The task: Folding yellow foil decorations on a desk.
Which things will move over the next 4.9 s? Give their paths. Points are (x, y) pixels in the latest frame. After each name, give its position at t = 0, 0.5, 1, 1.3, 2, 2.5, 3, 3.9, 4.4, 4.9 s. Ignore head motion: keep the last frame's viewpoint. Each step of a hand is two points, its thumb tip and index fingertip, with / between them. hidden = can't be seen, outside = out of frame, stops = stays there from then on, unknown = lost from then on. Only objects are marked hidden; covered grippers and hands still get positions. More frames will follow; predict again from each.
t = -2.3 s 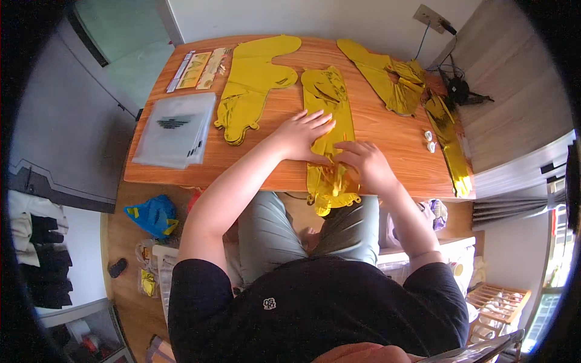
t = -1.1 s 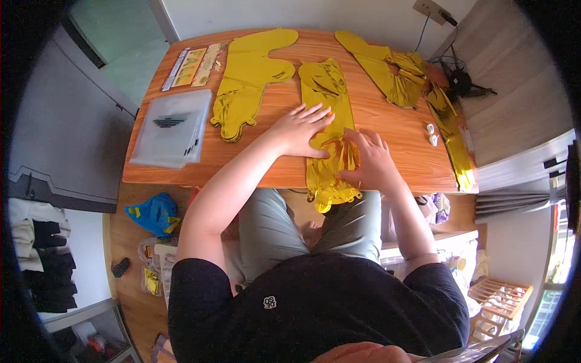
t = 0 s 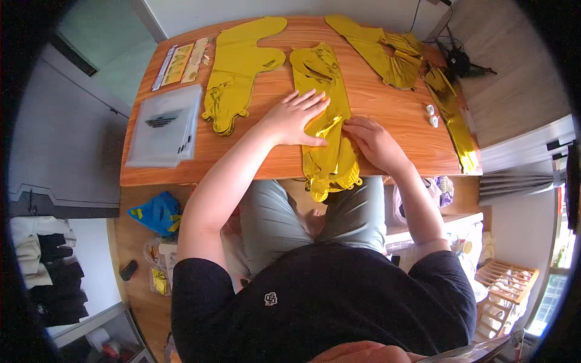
gold foil balloon: (327, 121) (329, 129) (333, 141) (331, 143) (331, 144) (332, 145) (332, 144) (331, 135) (329, 117) (331, 121)
left hand: (323, 146)/(326, 99) (321, 157)/(330, 111) (324, 170)/(333, 122) (319, 126)/(318, 95) (311, 173)/(332, 160) (313, 174)/(333, 160) (310, 175)/(333, 162) (311, 167)/(324, 156) (317, 127)/(304, 117) (318, 163)/(300, 134)
right hand: (355, 137)/(347, 127) (365, 166)/(351, 140) (357, 175)/(341, 159) (356, 174)/(340, 160) (355, 176)/(346, 161) (359, 171)/(354, 159) (363, 181)/(353, 168) (354, 158)/(350, 151) (345, 137)/(350, 144) (348, 152)/(351, 148)

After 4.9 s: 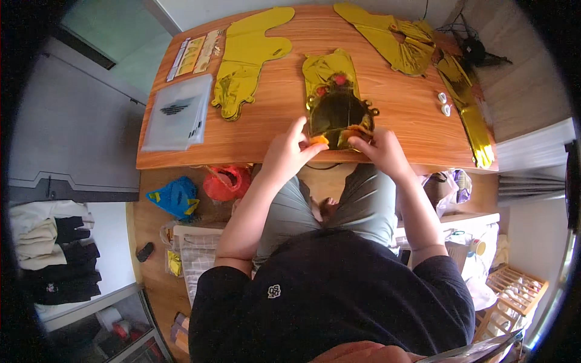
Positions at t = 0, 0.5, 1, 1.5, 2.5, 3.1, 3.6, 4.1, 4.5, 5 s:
gold foil balloon: (336, 107) (337, 129) (337, 118) (335, 103) stops
left hand: (322, 149)/(305, 120) (312, 163)/(320, 140) (314, 149)/(310, 127) (320, 138)/(300, 106) (311, 165)/(305, 144) (288, 173)/(307, 152) (299, 178)/(310, 153) (336, 180)/(341, 147) (336, 178)/(339, 148) (336, 176)/(347, 152)
right hand: (352, 138)/(357, 134) (359, 166)/(353, 154) (360, 147)/(355, 128) (351, 133)/(359, 119) (352, 132)/(360, 117) (350, 132)/(361, 111) (350, 132)/(359, 112) (353, 132)/(359, 113) (364, 142)/(372, 112) (366, 161)/(366, 150)

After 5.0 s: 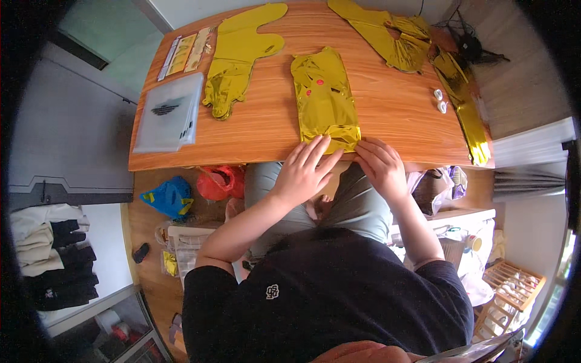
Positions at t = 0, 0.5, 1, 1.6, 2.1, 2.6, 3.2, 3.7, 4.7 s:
gold foil balloon: (326, 102) (329, 110) (330, 119) (328, 121) (326, 129) (326, 137) (327, 133) (328, 111) (328, 110)
left hand: (330, 174)/(341, 150) (315, 170)/(330, 157) (301, 175)/(308, 173) (294, 164)/(313, 123) (295, 166)/(311, 124) (294, 159)/(310, 135) (297, 155)/(312, 138) (304, 138)/(295, 120) (305, 136)/(308, 117)
right hand: (360, 159)/(360, 148) (365, 173)/(361, 162) (367, 177)/(366, 174) (358, 158)/(357, 131) (356, 157)/(349, 129) (358, 159)/(348, 144) (357, 159)/(346, 144) (350, 130)/(363, 106) (349, 129)/(363, 95)

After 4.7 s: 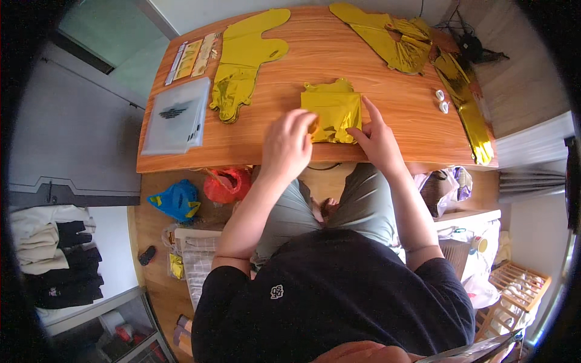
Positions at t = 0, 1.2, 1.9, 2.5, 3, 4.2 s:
gold foil balloon: (332, 113) (332, 112) (326, 112) (324, 116) (323, 115) (328, 140)
left hand: (310, 138)/(312, 119) (346, 174)/(348, 131) (326, 138)/(325, 124) (308, 146)/(313, 103) (305, 150)/(305, 97) (304, 127)/(291, 90)
right hand: (353, 131)/(366, 98) (361, 149)/(359, 134) (337, 116)/(338, 99) (335, 117)/(338, 98) (330, 119)/(340, 94) (358, 145)/(357, 127)

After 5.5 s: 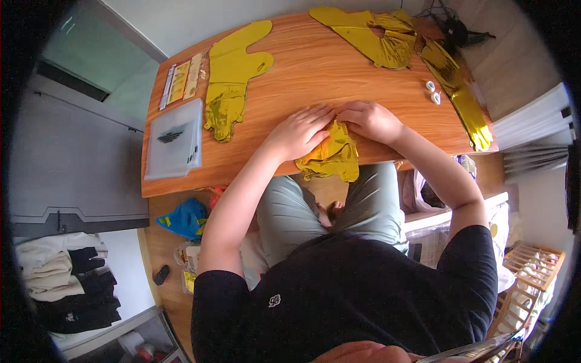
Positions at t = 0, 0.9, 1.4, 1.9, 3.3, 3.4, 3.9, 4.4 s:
left hand: (328, 134)/(332, 111) (329, 135)/(334, 112) (329, 136)/(335, 112) (327, 121)/(336, 107) (334, 155)/(347, 107) (334, 155)/(345, 105) (335, 155)/(341, 101) unknown
right hand: (350, 125)/(341, 117) (353, 133)/(341, 126) (356, 134)/(349, 127) (355, 134)/(347, 126) (361, 148)/(351, 140) (360, 148)/(351, 140) (355, 123)/(344, 111) (358, 125)/(345, 114)

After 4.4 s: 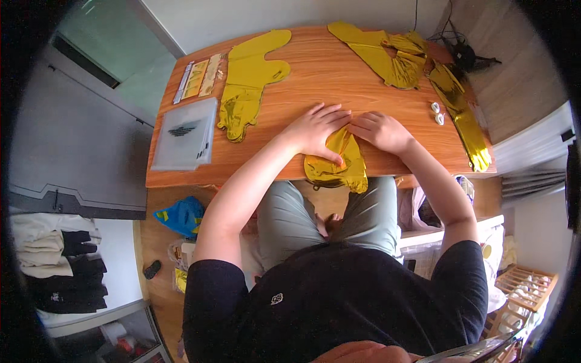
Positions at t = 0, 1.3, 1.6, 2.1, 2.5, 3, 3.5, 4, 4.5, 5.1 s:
right hand: (364, 138)/(353, 127) (359, 143)/(352, 134) (358, 142)/(353, 134) (360, 141)/(353, 133) (359, 139)/(352, 132) (364, 153)/(357, 145) (363, 154)/(357, 146) (363, 153)/(357, 147) (364, 154)/(356, 145) (364, 168)/(355, 154)

